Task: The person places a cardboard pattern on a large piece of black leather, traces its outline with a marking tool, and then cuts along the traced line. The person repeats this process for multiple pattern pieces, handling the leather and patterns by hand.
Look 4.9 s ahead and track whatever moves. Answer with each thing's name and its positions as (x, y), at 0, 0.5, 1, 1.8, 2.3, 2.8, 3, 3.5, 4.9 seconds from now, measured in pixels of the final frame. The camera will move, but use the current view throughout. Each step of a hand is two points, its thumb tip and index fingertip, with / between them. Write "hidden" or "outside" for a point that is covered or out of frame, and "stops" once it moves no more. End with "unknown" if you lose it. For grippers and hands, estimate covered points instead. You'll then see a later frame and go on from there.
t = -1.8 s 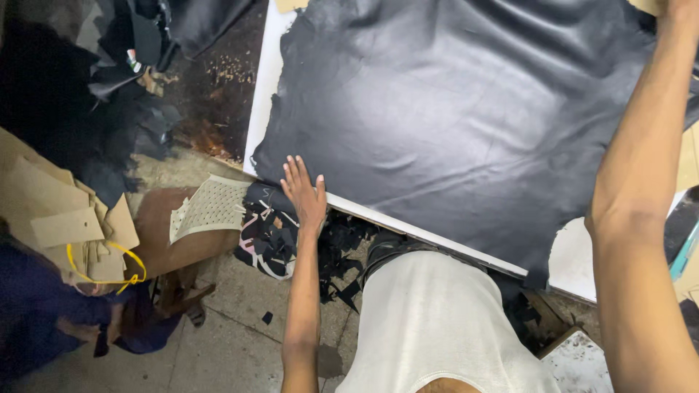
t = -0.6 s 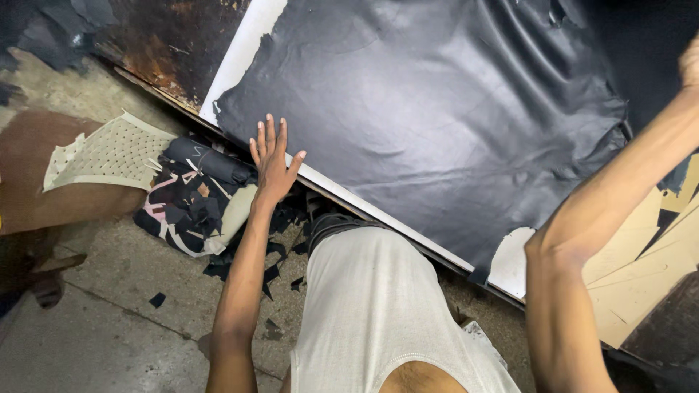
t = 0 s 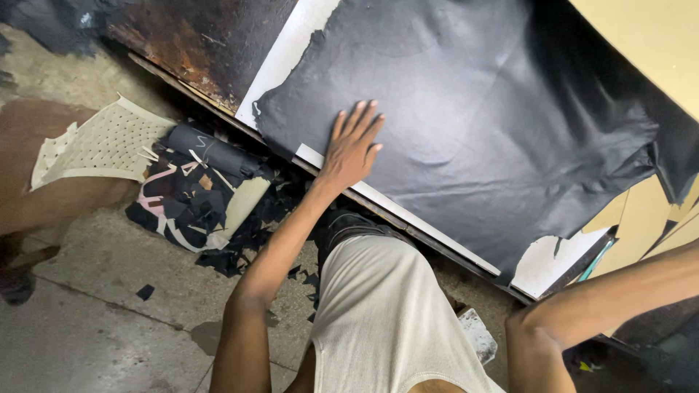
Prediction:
large tan cardboard pattern: hidden (600, 41) (587, 82) (411, 112) (432, 127) (445, 139) (442, 140) (439, 129) (456, 136)
left hand: (378, 145)/(381, 116) (332, 93)/(327, 61) (308, 132)/(288, 95) (316, 133)/(286, 92) (323, 126)/(321, 106) (326, 125)/(329, 115) (326, 125)/(330, 115) (328, 120)/(332, 114) (361, 126)/(350, 117)

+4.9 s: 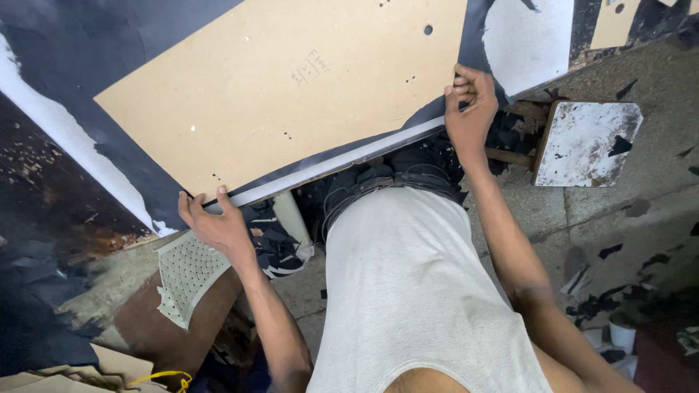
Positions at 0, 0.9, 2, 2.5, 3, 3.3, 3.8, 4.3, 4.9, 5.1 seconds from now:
large tan cardboard pattern: (289, 87) (200, 187) (222, 145) (233, 117) (230, 104) (245, 93) (249, 95) (277, 79) (291, 73) (286, 68)
large black leather hide: (142, 38) (142, 38) (142, 38) (359, 20) outside outside outside outside outside outside
left hand: (220, 191)/(206, 197) (308, 174)/(272, 152) (309, 166)/(283, 151) (302, 155)/(300, 156) (314, 152)/(304, 143) (315, 147)/(303, 138) (319, 150)/(298, 142) (325, 152)/(298, 145) (324, 161)/(295, 144) (239, 179)/(228, 167)
right hand: (450, 88)/(456, 68) (304, 288)/(296, 282) outside (498, 29)/outside (508, 5)/outside (519, 0)/outside outside outside (444, 18)/outside (433, 0)/outside

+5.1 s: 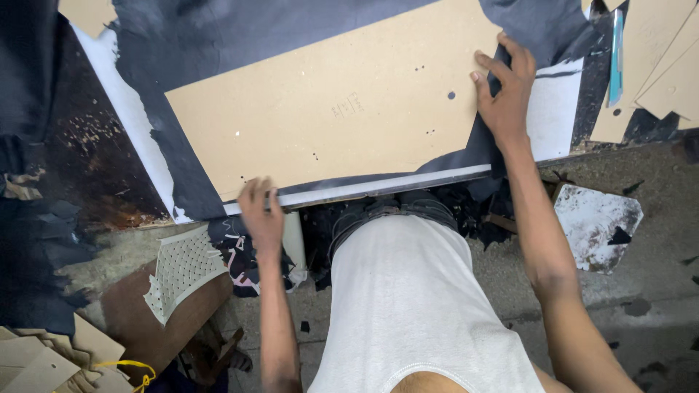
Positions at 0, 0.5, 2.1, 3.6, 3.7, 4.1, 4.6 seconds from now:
large tan cardboard pattern: (339, 107) (335, 108) (372, 114) (341, 119) (351, 113) stops
teal cutting knife: (616, 60) (616, 60) (616, 60) (616, 60) (616, 60) (616, 60) (651, 63)
left hand: (275, 191)/(269, 179) (231, 199)/(227, 193) (236, 193)/(235, 184) (306, 179)/(241, 138) (305, 180)/(241, 139) (307, 181)/(247, 135) (310, 185)/(249, 141)
right hand: (473, 77)/(479, 57) (486, 80)/(497, 62) (522, 60)/(519, 54) unknown

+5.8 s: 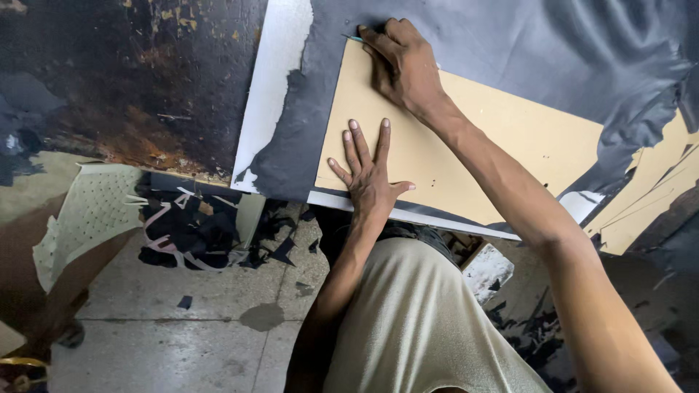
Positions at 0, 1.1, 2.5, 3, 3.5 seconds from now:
teal cutting knife: (357, 39) (659, 109) (645, 151) (646, 162) hidden
left hand: (415, 188)/(384, 125) (446, 167)/(404, 97) (565, 194)/(634, 146) (552, 192)/(619, 147) (570, 186)/(574, 162)
right hand: (378, 53)/(363, 28) (659, 118)/(661, 105) (640, 165)/(649, 153) (644, 171)/(646, 169) unknown

